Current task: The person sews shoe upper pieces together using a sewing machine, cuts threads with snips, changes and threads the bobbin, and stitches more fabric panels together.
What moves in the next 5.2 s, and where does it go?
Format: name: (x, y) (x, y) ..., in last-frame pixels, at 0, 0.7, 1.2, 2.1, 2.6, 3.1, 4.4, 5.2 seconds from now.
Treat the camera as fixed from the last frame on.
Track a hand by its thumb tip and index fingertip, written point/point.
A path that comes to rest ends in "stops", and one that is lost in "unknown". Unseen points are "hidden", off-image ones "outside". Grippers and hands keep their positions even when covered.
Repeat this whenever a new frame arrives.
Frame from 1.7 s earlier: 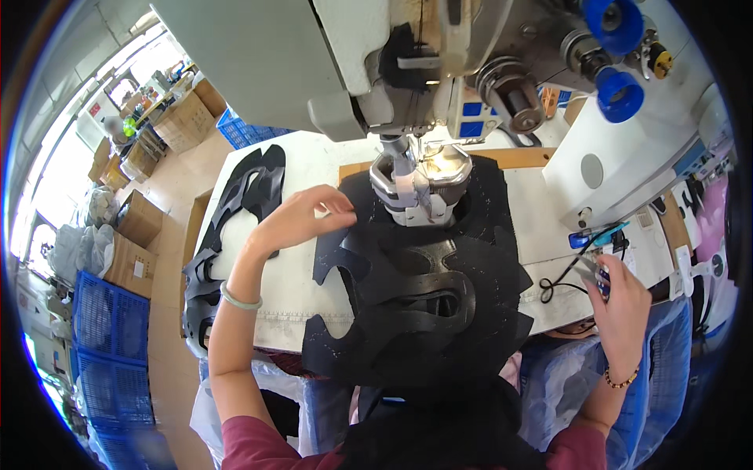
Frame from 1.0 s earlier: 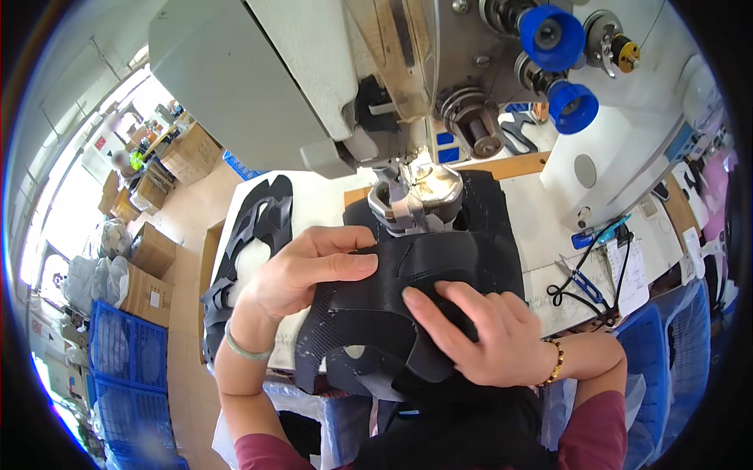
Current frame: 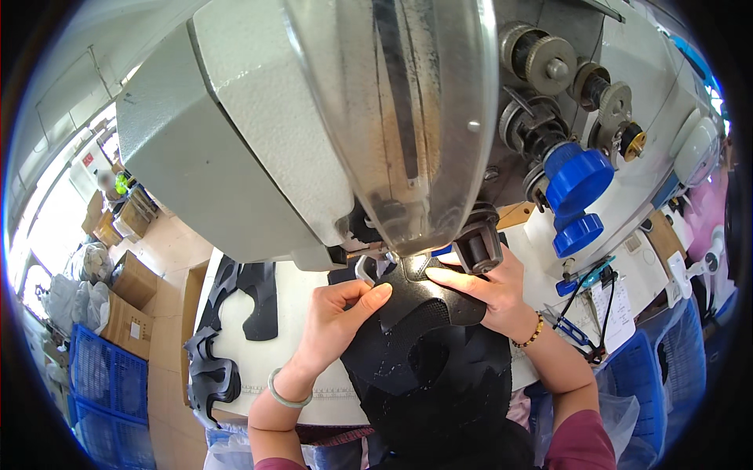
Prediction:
black shoe upper with overlay: (424, 329) (424, 331) (424, 332) (444, 284) (438, 283) (436, 285) (445, 305) (449, 344)
left hand: (386, 289)/(371, 313) (387, 286)/(375, 312) (387, 291)/(373, 315) (398, 311)/(398, 287) (392, 309)/(398, 285) (393, 306)/(399, 283) (390, 325)/(411, 292) (356, 312)/(371, 282)
right hand: (440, 296)/(438, 273) (443, 296)/(440, 268) (453, 292)/(437, 274) (471, 304)/(483, 291) (466, 307)/(479, 292) (470, 301)/(483, 279) (437, 305)/(457, 302) (501, 320)/(504, 319)

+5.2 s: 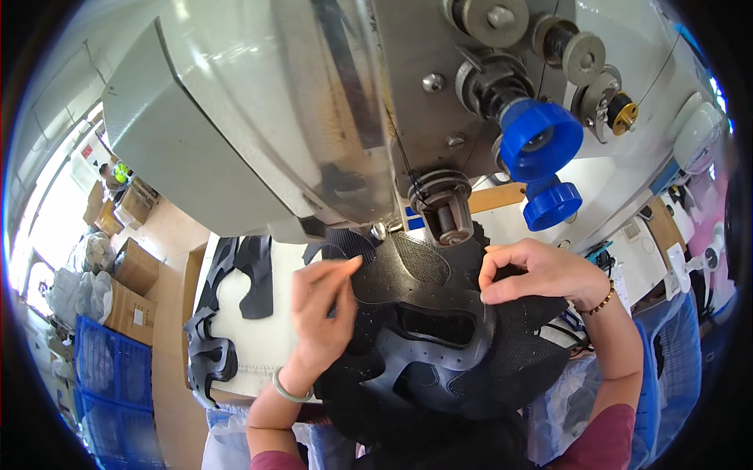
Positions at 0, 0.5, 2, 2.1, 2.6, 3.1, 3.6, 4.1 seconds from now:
black shoe upper with overlay: (435, 323) (426, 318) (419, 336) (419, 336) (411, 339) (418, 344) (421, 345) (424, 347)
blue-handled thread snips: (561, 314) (561, 314) (561, 314) (554, 313) (507, 301) (424, 278) (422, 281) (439, 272)
left hand: (340, 290)/(353, 259) (445, 356)/(457, 339) (376, 322)/(388, 344) (382, 318)/(394, 341) (389, 320)/(381, 358) (382, 321)/(393, 335) (374, 322)/(385, 326) (377, 323)/(384, 308)
right hand: (483, 300)/(489, 299) (479, 304)/(487, 298) (547, 267)/(546, 254) (554, 300)/(558, 286) (566, 302)/(559, 281) (422, 288)/(434, 261) (418, 291)/(427, 260) (431, 285)/(440, 256)

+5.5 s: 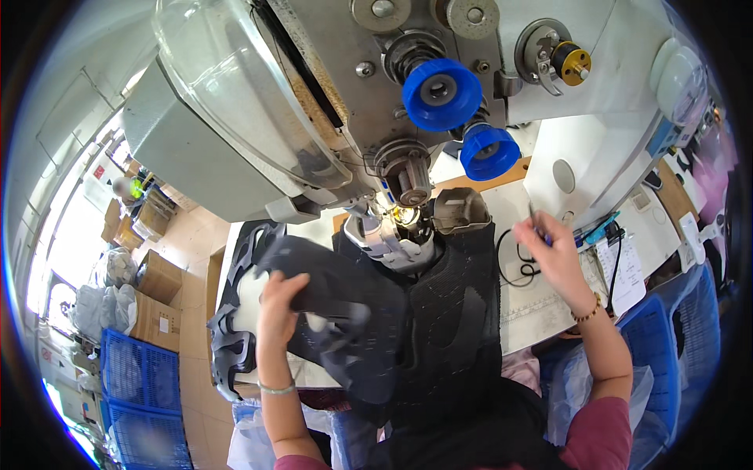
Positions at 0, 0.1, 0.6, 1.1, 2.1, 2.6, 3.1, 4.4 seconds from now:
black shoe upper with overlay: (335, 315) (359, 320) (354, 327) stops
blue-handled thread snips: (540, 229) (525, 243) (537, 260) (571, 269) (571, 269) (571, 269) (571, 269) (586, 244)
left hand: (297, 278)/(296, 278) (323, 287)/(318, 298) (374, 246)/(364, 231) (382, 235)/(368, 229) (367, 300)/(368, 295) (481, 368)/(491, 359) (499, 418)/(500, 414) (378, 414)/(382, 406)
right hand: (514, 233)/(523, 236) (507, 254)/(519, 255) (527, 278)/(543, 257) (532, 281)/(537, 261) (414, 241)/(412, 239) (554, 325)/(548, 331) (639, 384)/(625, 398) (582, 260)/(585, 247)

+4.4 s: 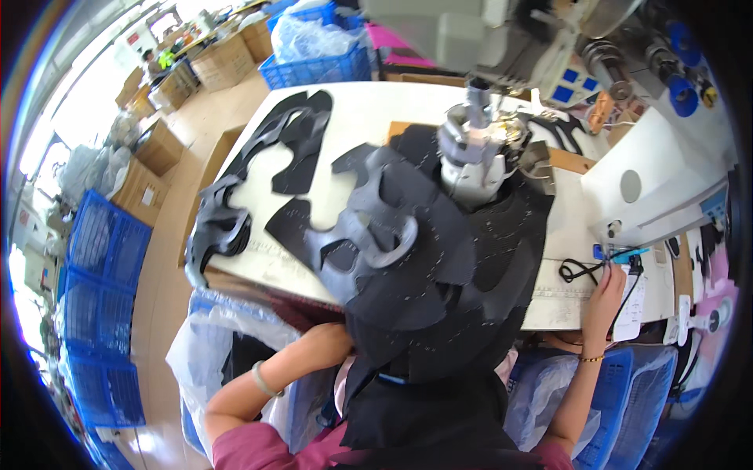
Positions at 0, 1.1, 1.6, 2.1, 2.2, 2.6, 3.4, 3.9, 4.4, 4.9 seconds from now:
blue-handled thread snips: (612, 261) (551, 182) (645, 199) (526, 131) (524, 136) (522, 140) (564, 166) (601, 194) (520, 164) (502, 157)
metal hook cover: (454, 129) (467, 136) (419, 128) (419, 146) stops
left hand: (355, 349)/(360, 342) (479, 166)/(462, 120) (413, 159)/(412, 112) (326, 173)/(328, 167) (323, 165)/(327, 163) (314, 165)/(320, 165) (445, 123)/(439, 107) (467, 123)/(449, 119) (475, 131)/(449, 127) (452, 119)/(435, 119)
right hand: (603, 273)/(608, 264) (534, 150)/(526, 160) (670, 208)/(621, 157) (516, 132)/(510, 120) (509, 131)/(503, 118) (503, 135)/(496, 122) (545, 95)/(532, 88) (593, 198)/(596, 151) (516, 154)/(507, 137) (504, 150)/(504, 133)

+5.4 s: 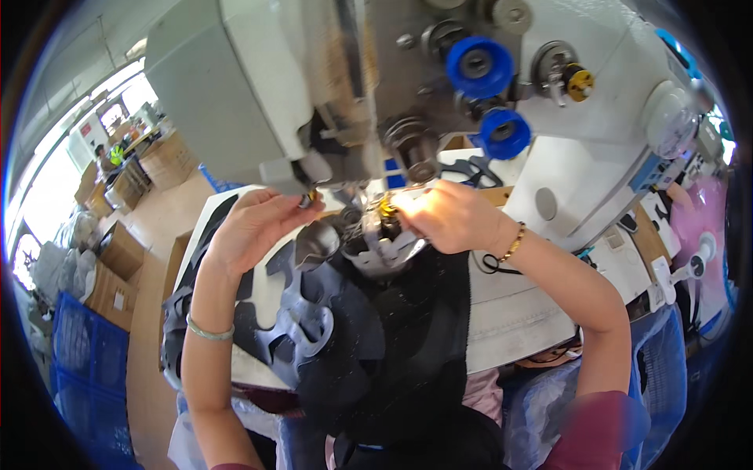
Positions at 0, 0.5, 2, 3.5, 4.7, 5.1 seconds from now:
blue-handled thread snips: (409, 242) hidden hidden hidden (455, 283) (459, 272)
empty yellow bobbin: (313, 196) (257, 305) hidden (269, 295) stops
yellow bobbin with black thread: hidden hidden (575, 252) (666, 202) (397, 286) (393, 288)
metal bobbin case: (307, 201) hidden hidden (358, 331) (400, 277) (402, 284)
left hand: (297, 199)/(309, 201) (251, 305)/(254, 302) (258, 298)/(261, 290) (345, 325)/(358, 309) (399, 297)/(398, 253) (392, 293)/(395, 265)
right hand: (415, 221)/(405, 213) (695, 353)/(697, 345) (577, 262)/(584, 251) (669, 208)/(659, 211) (416, 294)/(413, 304) (429, 288)/(426, 306)

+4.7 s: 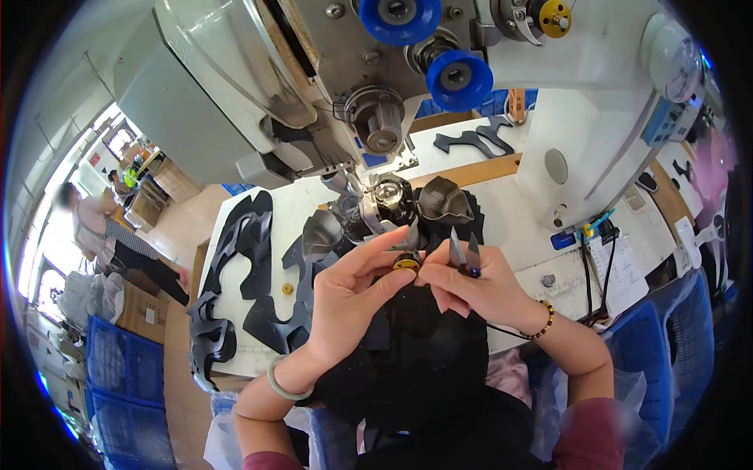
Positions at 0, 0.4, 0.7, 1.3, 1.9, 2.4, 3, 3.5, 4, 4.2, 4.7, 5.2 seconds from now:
blue-handled thread snips: (466, 258) (469, 247) (456, 257) (483, 265) (436, 260) (415, 241) (394, 248) (392, 253) (389, 255) (392, 255) (387, 261) (392, 270)
metal hook cover: (321, 233) (321, 233) (321, 233) (321, 233) (321, 233) (321, 233) (321, 233) (321, 233) (321, 233) (321, 233) (338, 205) (345, 207)
yellow bobbin with black thread: (406, 267) (402, 270) (420, 290) (367, 266) (394, 255) (338, 232) (356, 198) (355, 205) (359, 201) (360, 200) hidden hidden
metal bobbin case: (408, 257) (409, 264) (428, 291) (374, 266) (394, 252) (340, 230) (356, 200) (356, 208) (360, 204) (361, 202) hidden hidden
left hand: (409, 278)/(404, 233) (399, 274)/(401, 245) (418, 300)/(424, 278) (362, 267)/(377, 240) (390, 270)/(383, 249) (339, 248)/(326, 230) (341, 192)/(351, 194) (350, 203)/(343, 195) (349, 195)/(348, 193) (339, 191)/(340, 194) (321, 182)/(345, 190) (338, 182)/(346, 198)
right hand: (425, 273)/(424, 284) (438, 266)/(438, 286) (434, 258)/(442, 261) (444, 288)/(456, 274) (415, 270)/(398, 240) (372, 264)/(369, 274) (396, 243)/(382, 228) (392, 247)/(382, 231) (385, 247)/(381, 231) (390, 247)/(388, 232) (388, 251)/(387, 236) (404, 256)/(392, 243)

